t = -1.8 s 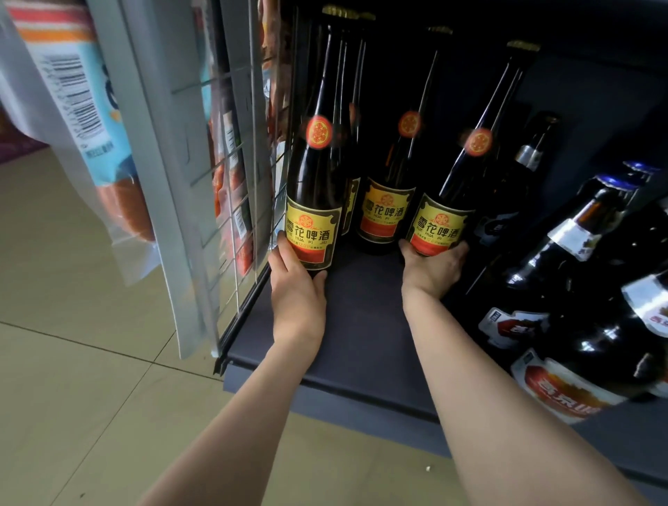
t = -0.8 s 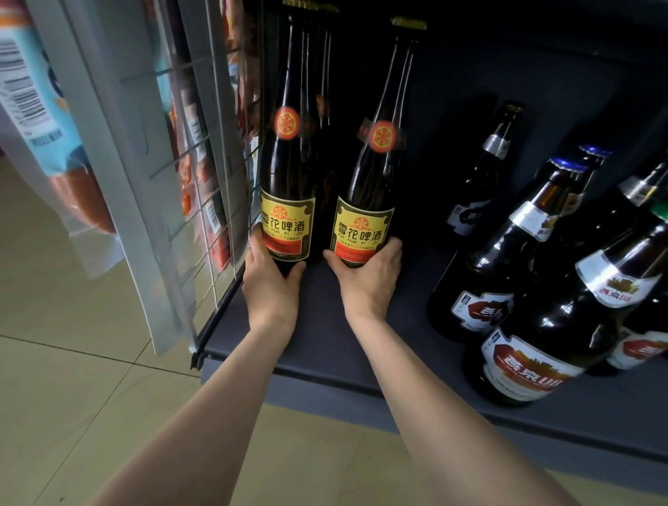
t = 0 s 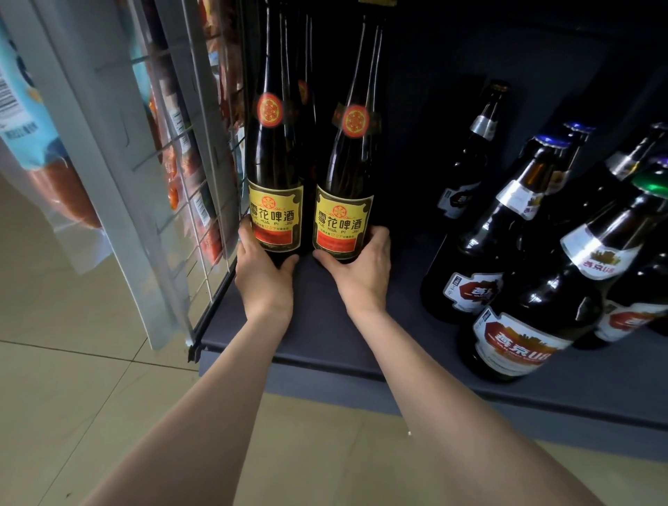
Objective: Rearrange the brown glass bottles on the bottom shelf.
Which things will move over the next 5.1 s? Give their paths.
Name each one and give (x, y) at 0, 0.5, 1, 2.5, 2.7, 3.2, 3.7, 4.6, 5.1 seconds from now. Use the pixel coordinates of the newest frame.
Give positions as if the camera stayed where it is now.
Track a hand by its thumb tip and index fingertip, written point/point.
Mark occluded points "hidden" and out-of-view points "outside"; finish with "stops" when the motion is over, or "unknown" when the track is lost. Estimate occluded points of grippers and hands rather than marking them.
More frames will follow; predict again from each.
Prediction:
brown bottle with blue cap: (491, 248) (491, 248) (491, 248) (413, 188) (409, 183) (429, 84) stops
brown bottle with green cap: (548, 303) (548, 303) (548, 303) (472, 244) (471, 245) (470, 245) (431, 231) (404, 218) (401, 209)
left hand: (292, 252)/(248, 216) (280, 280)/(258, 236) (435, 314)/(405, 253) (391, 247)/(359, 217) (388, 245)/(359, 219) (383, 262)/(369, 222) (350, 263)/(313, 238) (382, 281)/(361, 248) (371, 277)/(359, 245)
right hand: (315, 249)/(362, 228) (334, 284)/(371, 238) (487, 409)/(502, 412) (435, 303)/(473, 272) (435, 303)/(473, 272) (436, 301)/(472, 272) (397, 288)/(433, 274) (380, 279)/(410, 239) (380, 270)/(414, 240)

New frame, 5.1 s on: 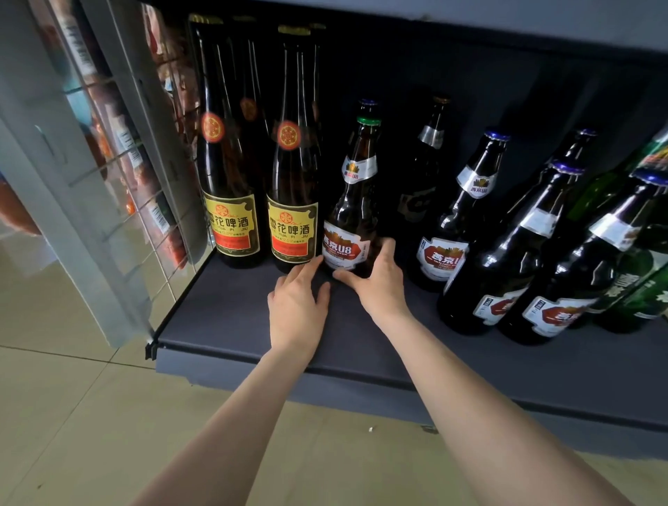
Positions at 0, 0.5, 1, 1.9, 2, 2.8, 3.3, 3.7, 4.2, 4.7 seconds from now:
brown bottle with green cap: (352, 214) (357, 197) (356, 188) (351, 187) (351, 187) (351, 187) (351, 187) (351, 187) (351, 187) (357, 187)
brown bottle with blue cap: (506, 266) (506, 266) (506, 266) (502, 266) (505, 264) (378, 235) (360, 223) (336, 230) (292, 246) (293, 244)
left hand: (324, 279)/(314, 249) (308, 272)/(269, 246) (298, 272)/(269, 244) (486, 316)/(451, 268) (510, 321)/(458, 267) (370, 285)/(335, 248) (329, 293)/(302, 254) (350, 292)/(308, 249) (315, 307)/(268, 257) (316, 310)/(270, 257)
right hand: (335, 272)/(369, 243) (344, 249)/(371, 221) (344, 239)/(374, 209) (486, 363)/(488, 330) (493, 359)/(501, 315) (357, 294)/(387, 256) (337, 280)/(373, 242) (333, 284)/(354, 260) (357, 254)/(375, 247) (335, 233)/(376, 211)

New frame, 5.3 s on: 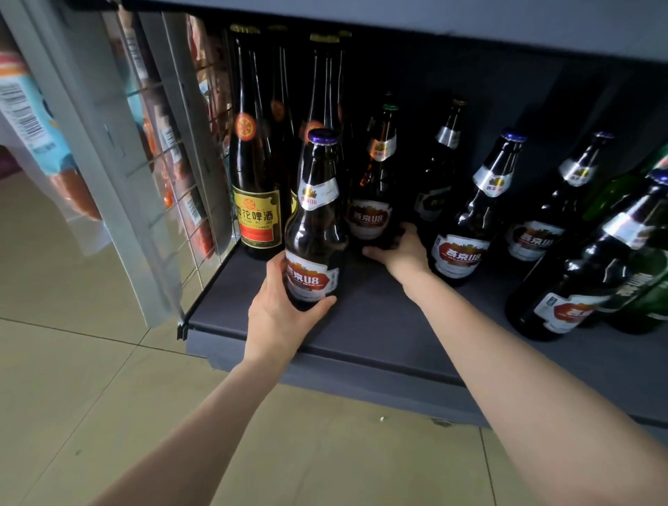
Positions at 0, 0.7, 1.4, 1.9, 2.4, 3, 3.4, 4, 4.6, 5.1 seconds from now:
brown bottle with green cap: (375, 186) (388, 114) stops
brown bottle with blue cap: (315, 238) (370, 219) stops
brown bottle with blue cap: (473, 219) (473, 219) (476, 220) (462, 214) (444, 203) (441, 196) (463, 138) stops
brown bottle with blue cap: (587, 271) (587, 271) (587, 271) (587, 271) (587, 271) (587, 271) (587, 271) (578, 272) (453, 233) (447, 228)
left hand: (335, 300)/(294, 252) (382, 271)/(338, 252) (385, 267)/(340, 253) (368, 281)/(338, 260) (368, 280)/(337, 248) (366, 277)/(336, 247) (367, 286)/(339, 260) (379, 287)/(336, 252) (377, 274)/(333, 244) (380, 273)/(339, 250)
right hand: (362, 248)/(399, 220) (430, 309)/(450, 280) (427, 268)/(466, 248) (413, 261)/(457, 246) (408, 255)/(444, 238) (409, 247)/(444, 228) (435, 321)/(452, 298) (523, 321)/(574, 291) (411, 274)/(463, 256) (410, 282)/(452, 252)

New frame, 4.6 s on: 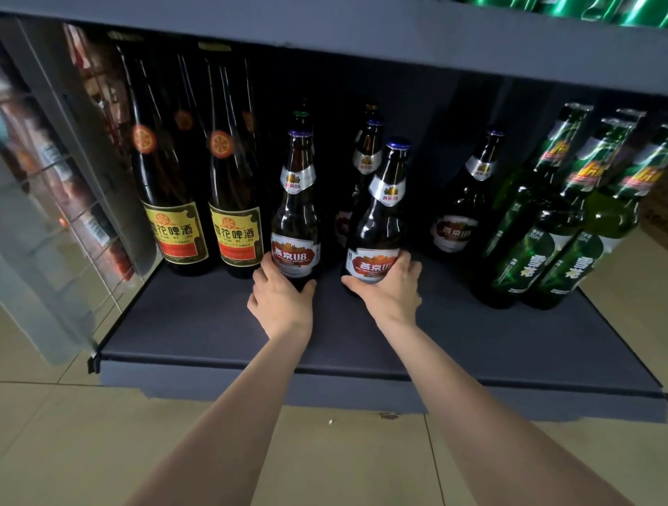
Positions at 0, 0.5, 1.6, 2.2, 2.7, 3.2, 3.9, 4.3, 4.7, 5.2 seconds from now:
brown bottle with blue cap: (378, 232) (371, 227) (361, 226) stops
brown bottle with blue cap: (463, 203) (463, 203) (463, 203) (462, 202) (456, 199) (436, 219) (422, 233) stops
left hand: (310, 278)/(264, 252) (314, 277)/(270, 257) (367, 286)/(324, 262) (359, 280)/(326, 265) (358, 279)/(324, 264) (357, 281)/(324, 265) (356, 281)/(324, 265) (349, 282)/(325, 269) (353, 291)/(333, 281) (415, 285)/(374, 274)
right hand: (342, 275)/(392, 252) (343, 283)/(381, 250) (424, 257)/(469, 244) (431, 229)/(479, 233) (418, 231)/(471, 234) (395, 259)/(439, 254) (386, 287)/(428, 257) (398, 290)/(424, 264) (437, 309)/(449, 293) (488, 283)/(532, 276)

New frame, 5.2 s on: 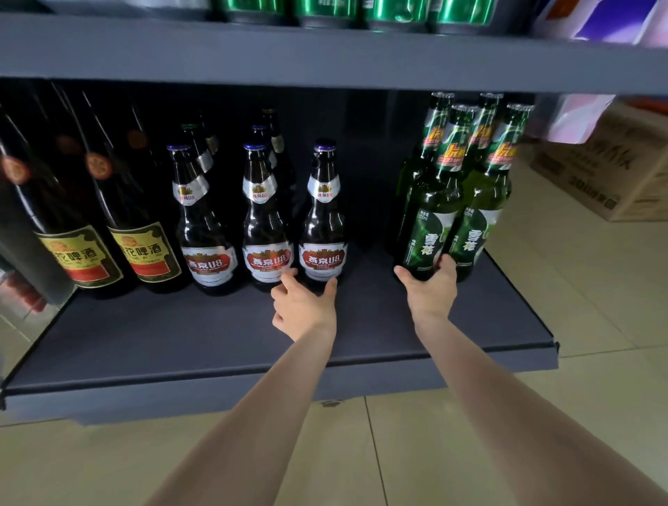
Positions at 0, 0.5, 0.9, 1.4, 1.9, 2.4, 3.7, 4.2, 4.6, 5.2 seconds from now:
green glass beer bottle: (435, 209) (433, 212) (390, 209) (378, 204) (369, 184) (364, 175) stops
green glass beer bottle: (413, 183) (413, 183) (413, 183) (413, 183) (413, 183) (421, 185) (392, 205) (386, 208) (379, 207) (376, 205)
right hand: (398, 265)/(440, 253) (398, 265)/(430, 258) (360, 263)/(396, 256) (356, 268)/(385, 253) (360, 248)/(382, 226) (390, 246)/(428, 237) (360, 261)/(400, 247) (356, 273)/(392, 247) (350, 270)/(383, 255) (346, 271)/(380, 257)

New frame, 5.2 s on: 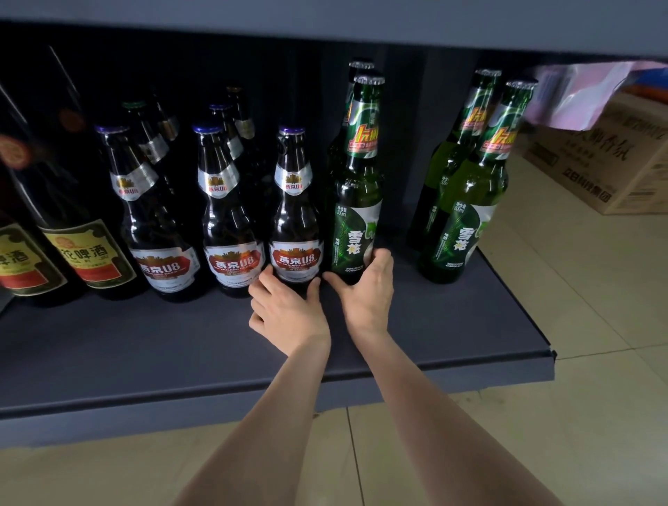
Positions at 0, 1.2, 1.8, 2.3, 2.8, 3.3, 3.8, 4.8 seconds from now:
green glass beer bottle: (471, 200) (417, 184) (409, 173) (415, 161) stops
green glass beer bottle: (447, 169) (447, 169) (447, 169) (451, 174) (451, 189) (420, 205) (412, 202) (409, 201)
left hand: (314, 279)/(269, 271) (309, 281)/(270, 278) (307, 283)/(271, 279) (309, 283)/(271, 278) (308, 282)/(271, 277) (307, 282)/(271, 276) (310, 289)/(281, 287) (351, 285)/(326, 273)
right hand: (325, 273)/(363, 258) (377, 243)/(409, 231) (380, 237)/(403, 229) (424, 238)/(452, 232) (416, 247)/(442, 232) (390, 265)/(422, 240) (382, 265)/(412, 247) (383, 275)/(418, 244)

